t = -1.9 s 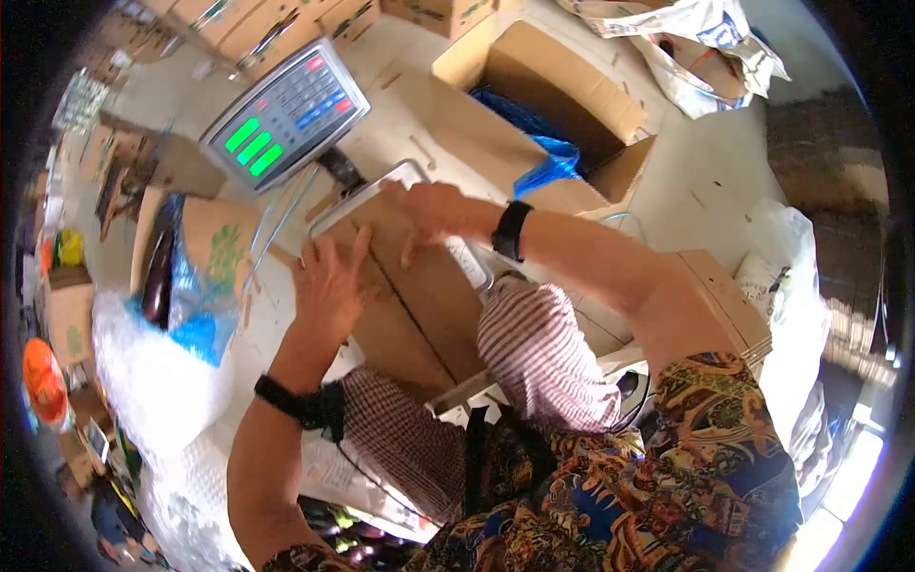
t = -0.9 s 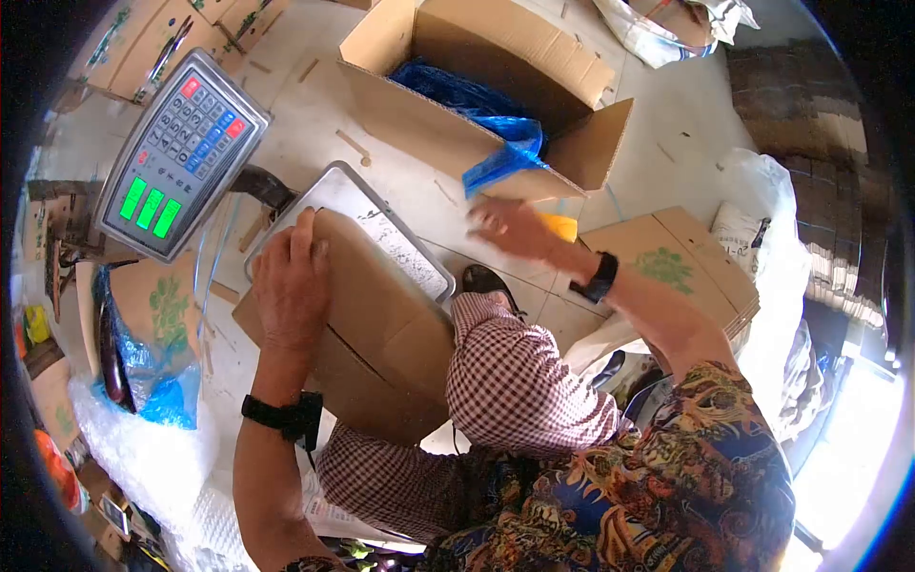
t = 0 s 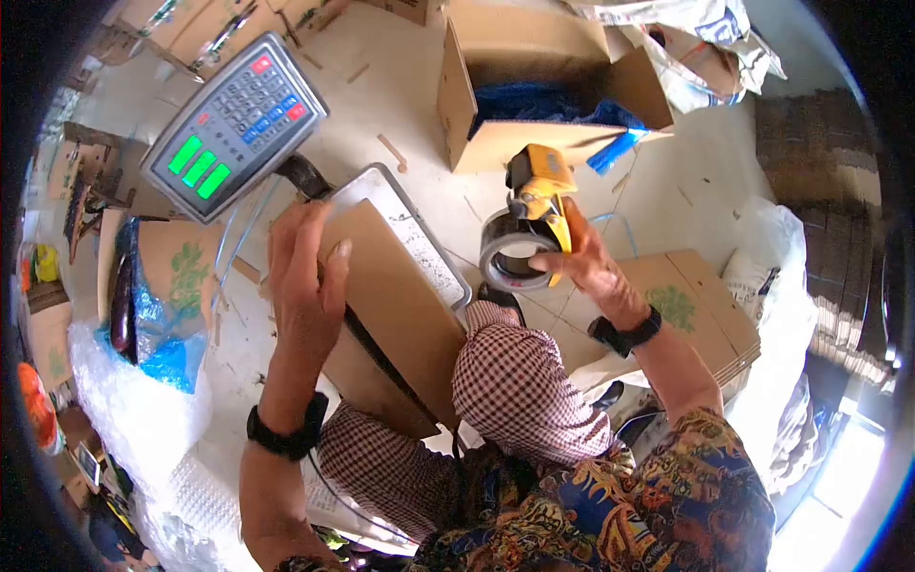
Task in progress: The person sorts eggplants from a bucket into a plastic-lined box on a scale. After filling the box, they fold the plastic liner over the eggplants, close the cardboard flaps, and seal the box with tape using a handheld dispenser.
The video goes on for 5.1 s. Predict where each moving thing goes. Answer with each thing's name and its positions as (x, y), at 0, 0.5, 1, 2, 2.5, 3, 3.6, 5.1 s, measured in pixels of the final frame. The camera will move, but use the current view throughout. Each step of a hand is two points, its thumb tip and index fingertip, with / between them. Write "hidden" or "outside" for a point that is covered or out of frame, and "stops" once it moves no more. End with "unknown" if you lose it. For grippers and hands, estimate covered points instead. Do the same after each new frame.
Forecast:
yellow tape dispenser: (529, 212) (423, 321) (378, 334) (368, 406) (364, 397) (366, 442) (475, 458) (382, 327)
left hand: (337, 240)/(326, 200) (334, 340)/(341, 326) (214, 395)/(241, 397) (275, 435)/(286, 431) (254, 422)/(276, 418) (283, 435)/(274, 429) (260, 443)/(307, 417) (335, 339)/(328, 340)
right hand: (531, 264)/(533, 210) (457, 349)/(445, 266) (433, 359)/(380, 293) (413, 422)/(349, 367) (407, 423)/(349, 353) (399, 442)/(342, 404) (442, 469)/(393, 378) (424, 331)/(345, 302)

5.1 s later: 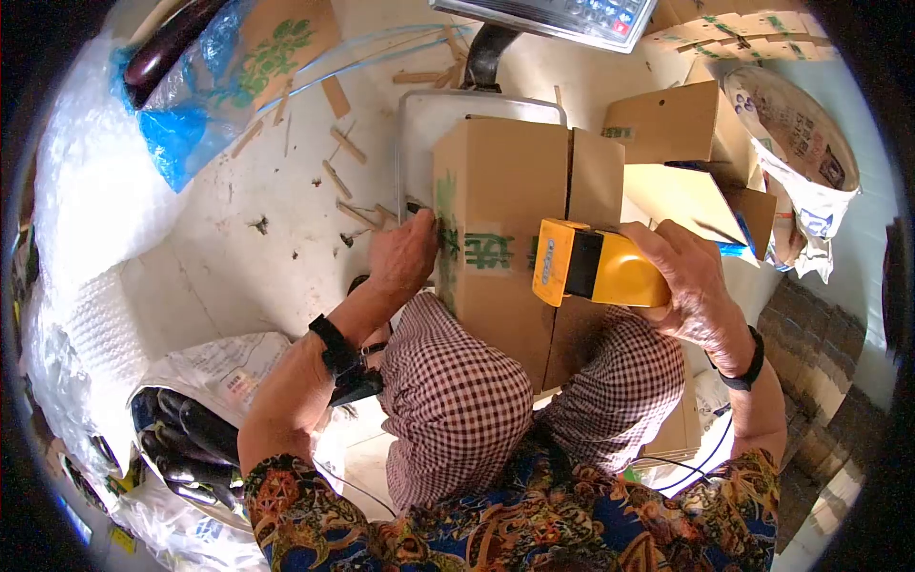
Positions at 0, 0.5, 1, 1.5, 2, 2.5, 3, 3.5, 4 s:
cardboard box with green print: (526, 246) (526, 246) (526, 246) (528, 252) (472, 249) (488, 245) (451, 228) (443, 230) (512, 235)
yellow tape dispenser: (598, 266) (599, 265) (603, 268) (663, 266) (619, 256) (568, 254) (566, 248) (581, 266) (628, 271)
left hand: (435, 234)/(423, 230) (440, 217)/(442, 234) (620, 159)/(641, 139) (616, 191)/(623, 176) (394, 186)/(425, 194) (409, 150)/(430, 161) (380, 161)/(371, 142) (379, 165)/(388, 184) (441, 157)/(462, 175)
right hand: (633, 295)/(626, 225) (634, 289)/(626, 221) (640, 294)/(640, 229) (675, 287)/(685, 240) (627, 277)/(636, 237) (599, 287)/(611, 228) (594, 284)/(605, 230) (589, 287)/(599, 249) (645, 292)/(659, 250)

